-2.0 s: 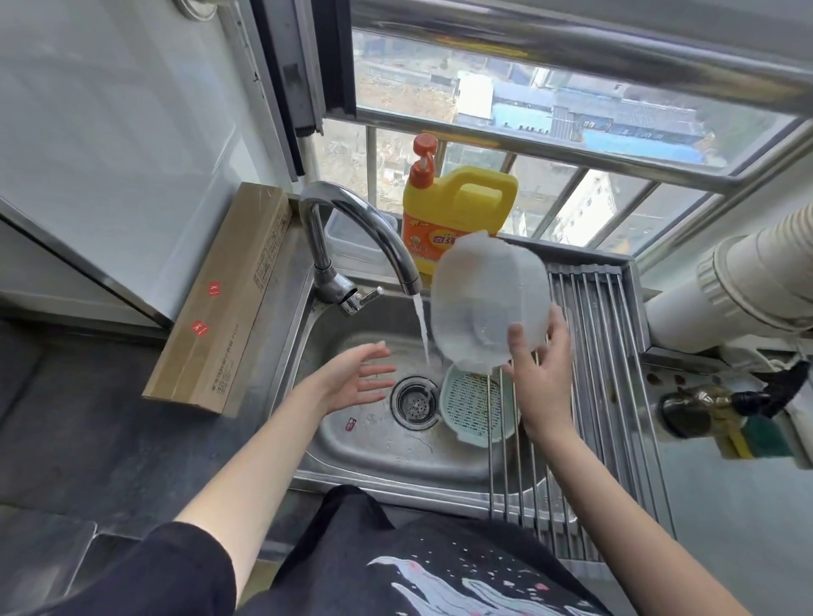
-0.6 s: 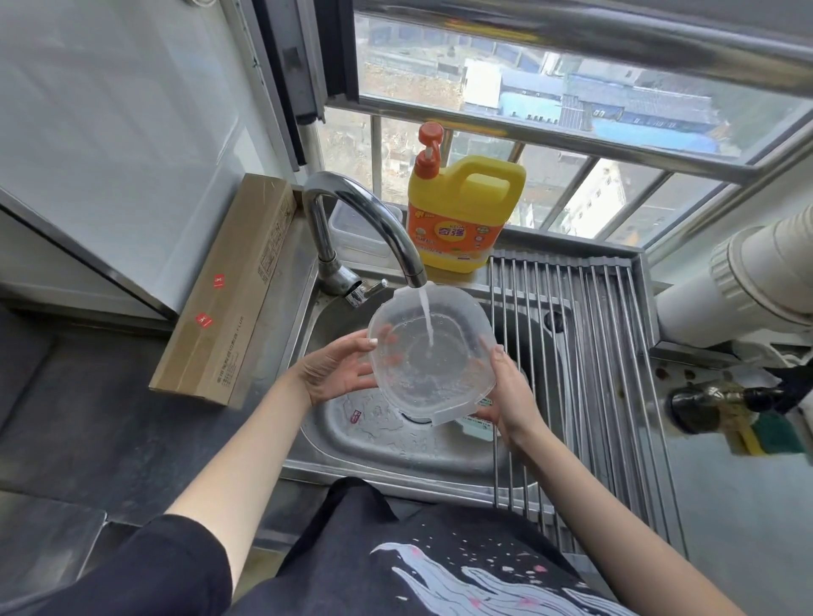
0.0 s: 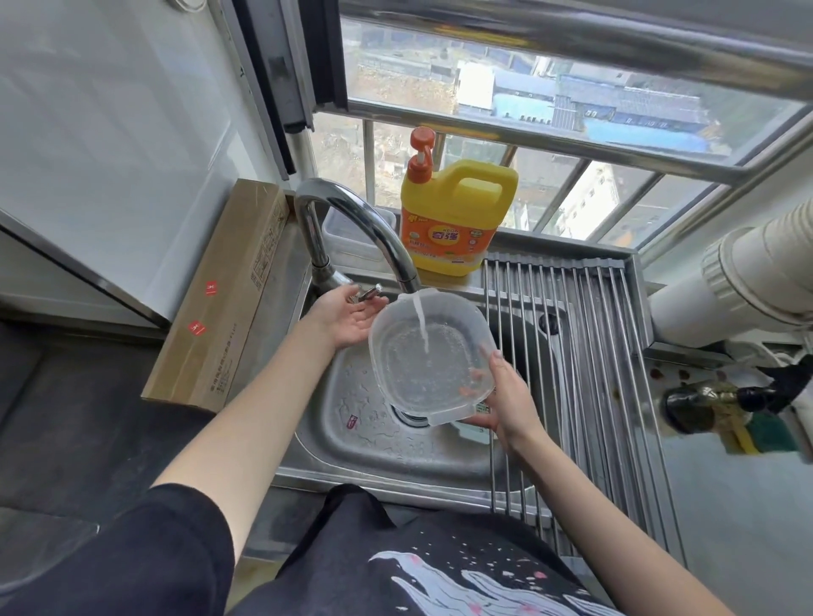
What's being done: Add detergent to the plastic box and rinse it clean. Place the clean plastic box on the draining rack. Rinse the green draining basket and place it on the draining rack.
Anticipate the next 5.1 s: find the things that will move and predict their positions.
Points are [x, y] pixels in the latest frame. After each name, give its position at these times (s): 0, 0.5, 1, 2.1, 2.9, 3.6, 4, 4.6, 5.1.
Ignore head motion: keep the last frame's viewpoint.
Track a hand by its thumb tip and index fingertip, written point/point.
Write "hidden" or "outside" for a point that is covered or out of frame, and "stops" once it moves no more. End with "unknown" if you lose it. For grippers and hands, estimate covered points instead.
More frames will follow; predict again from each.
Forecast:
clear plastic box: [432, 356] [453, 350] [411, 411] [552, 285] [546, 279] stops
green draining basket: [475, 427] [475, 427] [475, 427] [475, 427] [475, 427] [475, 427] [493, 393] [447, 362] [410, 335]
left hand: [360, 284]/[381, 299] [378, 305]/[387, 327] [381, 361]/[385, 370] [535, 259]/[504, 251] [459, 358]/[458, 367] [447, 380]/[445, 385] [450, 368]/[446, 366] [398, 352]/[393, 354] [370, 353]/[364, 352]
right hand: [491, 352]/[474, 346] [448, 392]/[494, 328] [428, 464]/[459, 377] [584, 286]/[606, 269] [595, 306]/[602, 293] [556, 384]/[563, 362] [547, 383]/[548, 369] [543, 390]/[542, 377] [457, 338]/[462, 327]

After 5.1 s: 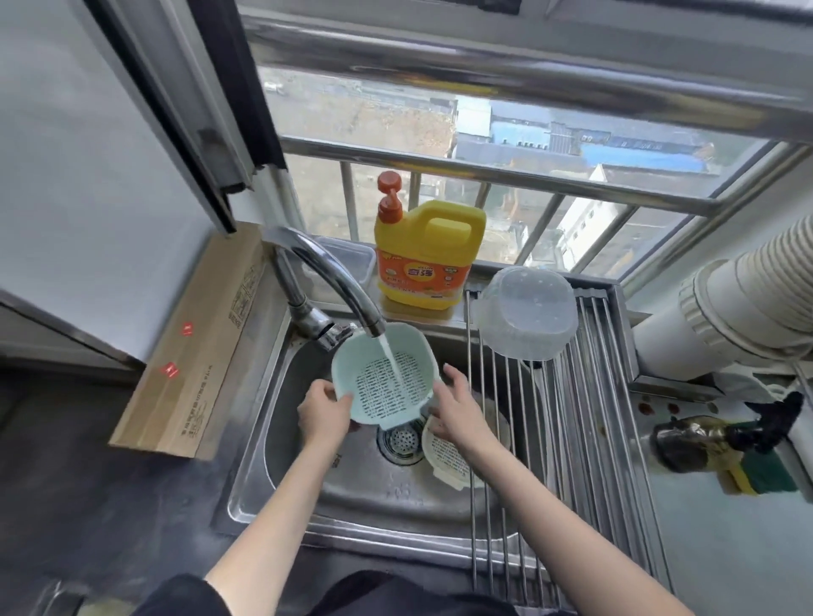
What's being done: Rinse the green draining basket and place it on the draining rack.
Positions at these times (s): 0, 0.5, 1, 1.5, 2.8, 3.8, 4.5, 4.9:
green draining basket: [385, 375] [385, 391] [376, 382] [352, 378] [400, 385] [395, 425] [425, 417] [443, 412]
left hand: [347, 392]/[341, 392] [352, 414]/[337, 394] [369, 427]/[367, 401] [335, 427]/[318, 390] [362, 398]/[386, 393] [358, 367]/[394, 396] [367, 350]/[411, 375] [378, 333]/[427, 343]
right hand: [432, 377]/[440, 364] [431, 395]/[424, 363] [420, 384]/[422, 340] [385, 373]/[385, 369] [448, 353]/[434, 349] [427, 365]/[434, 400] [445, 342]/[464, 383] [475, 342]/[478, 382]

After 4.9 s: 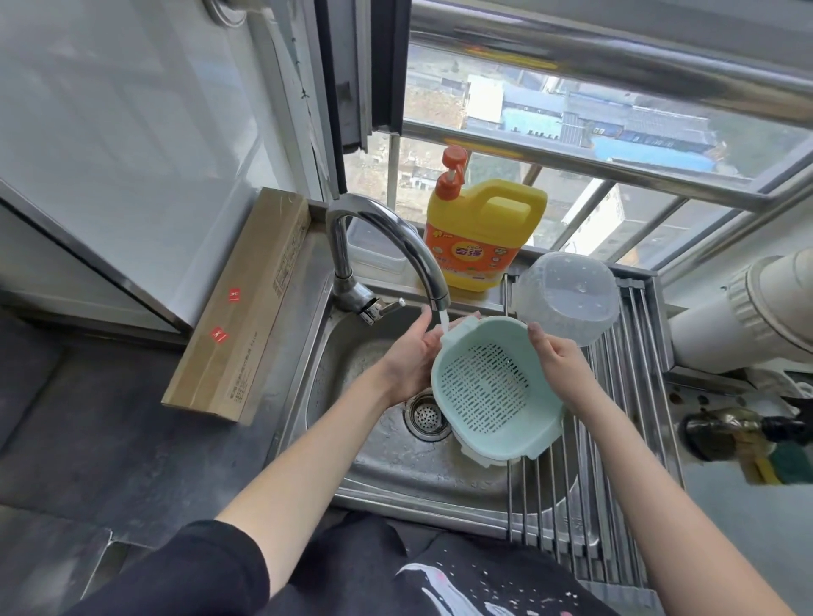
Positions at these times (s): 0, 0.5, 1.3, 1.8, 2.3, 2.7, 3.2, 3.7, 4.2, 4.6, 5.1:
green draining basket: [497, 389] [458, 389] [437, 404] [423, 364] [413, 364] [415, 359] [417, 372] [424, 362] [436, 358] [441, 368] [427, 378]
left hand: [429, 309]/[475, 322] [427, 350]/[439, 344] [414, 353]/[422, 331] [390, 375]/[395, 351] [403, 374]/[378, 343] [401, 393]/[373, 345] [396, 417]/[415, 348] [384, 365]/[394, 353] [406, 370]/[403, 356] [412, 392]/[405, 377] [392, 399]/[404, 403]
right hand: [526, 323]/[522, 363] [469, 316]/[480, 355] [412, 347]/[389, 307] [458, 325]/[452, 313] [465, 341]/[468, 328] [439, 415]/[405, 375] [458, 380]/[429, 373] [456, 394]/[440, 379] [469, 388]/[454, 373] [475, 388]/[466, 382] [468, 368]/[456, 367]

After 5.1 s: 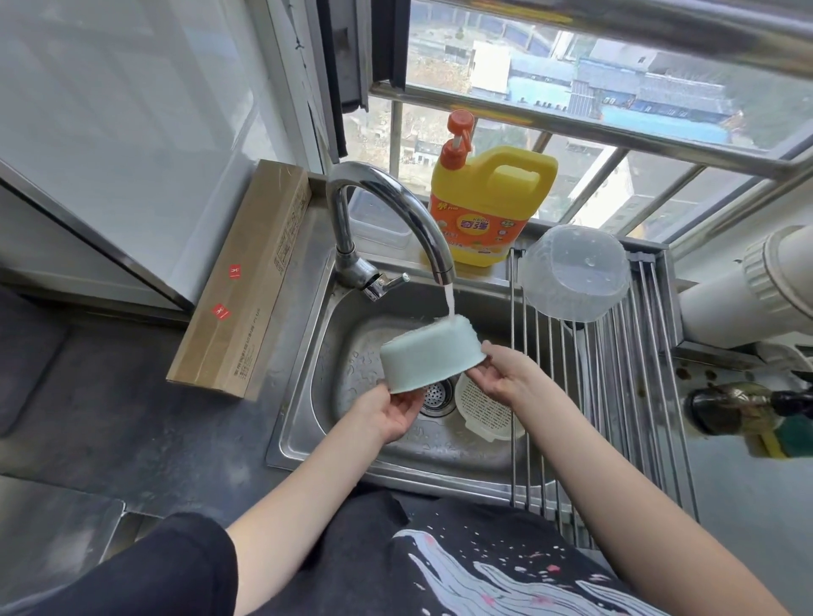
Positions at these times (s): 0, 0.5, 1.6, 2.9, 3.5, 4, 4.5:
green draining basket: [432, 354] [429, 344] [446, 363] [439, 361] [443, 349] [442, 356] [428, 339]
left hand: [396, 376]/[408, 379] [398, 369]/[416, 369] [455, 351]/[426, 338] [390, 336]/[405, 344] [409, 296]/[411, 325] [446, 329]/[451, 326] [418, 398]/[425, 394]
right hand: [473, 344]/[461, 343] [467, 325]/[457, 326] [464, 397]/[460, 400] [489, 333]/[467, 348] [482, 305]/[481, 306] [465, 341]/[451, 347] [460, 314]/[456, 323]

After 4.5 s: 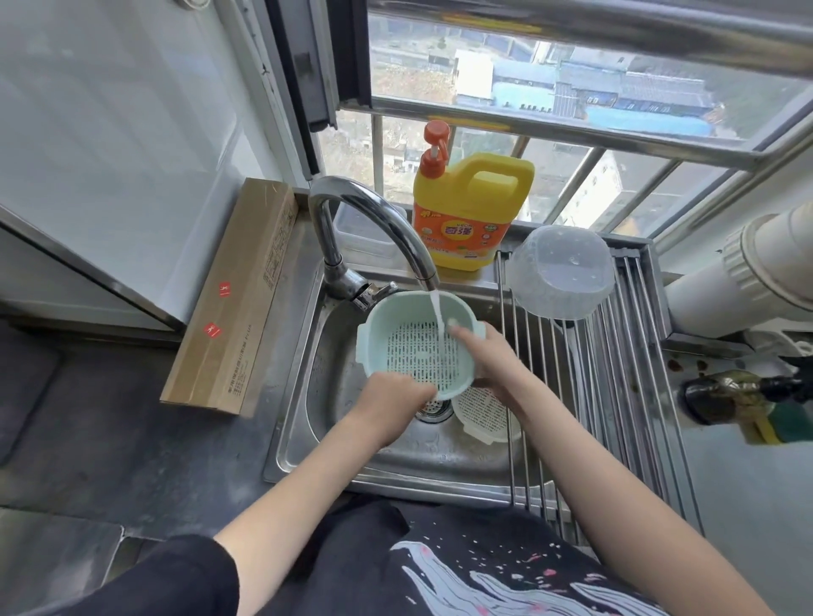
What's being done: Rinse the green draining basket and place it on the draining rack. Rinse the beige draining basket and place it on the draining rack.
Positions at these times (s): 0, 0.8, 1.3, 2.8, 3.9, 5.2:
green draining basket: [419, 345] [437, 360] [459, 337] [569, 383] [633, 332] [563, 355]
left hand: [412, 405]/[419, 401] [403, 390]/[403, 394] [410, 345]/[415, 310] [557, 396]/[524, 333] [580, 352]/[624, 310] [460, 397]/[462, 405]
right hand: [449, 319]/[447, 328] [476, 351]/[475, 341] [524, 375]/[507, 342] [605, 411]/[636, 378] [630, 368]/[739, 319] [579, 354]/[580, 331]

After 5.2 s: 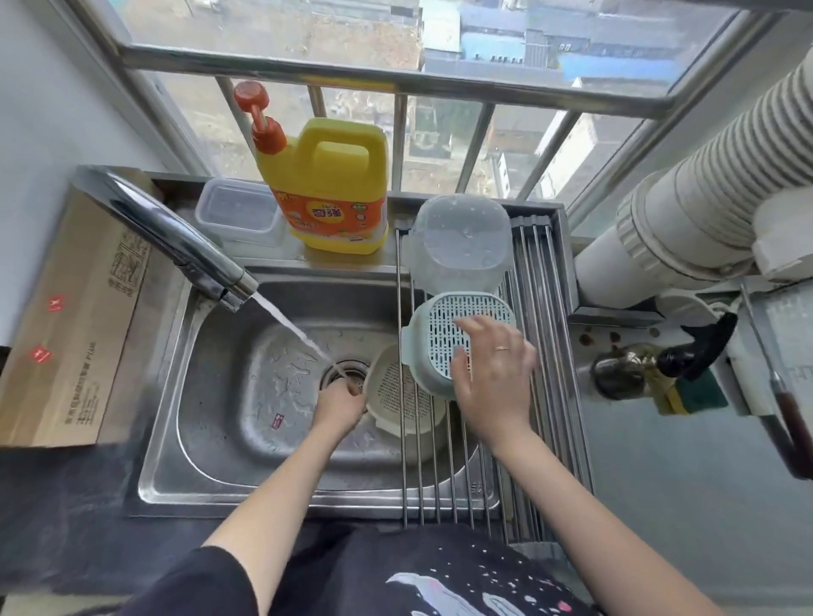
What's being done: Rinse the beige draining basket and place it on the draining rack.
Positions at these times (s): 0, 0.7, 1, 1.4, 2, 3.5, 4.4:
beige draining basket: [404, 390] [371, 354] [360, 348] [315, 348] [352, 329] [335, 326] [351, 332]
left hand: [362, 394]/[360, 405] [330, 384]/[336, 363] [318, 387]/[301, 363] [224, 362]/[242, 369] [246, 306]/[286, 310] [253, 303]/[283, 312] [242, 317]/[306, 333]
right hand: [459, 347]/[461, 320] [392, 412]/[368, 396] [311, 356]/[325, 342] [316, 310]/[309, 327] [375, 320]/[329, 330] [355, 328]/[329, 335] [352, 321]/[321, 332]

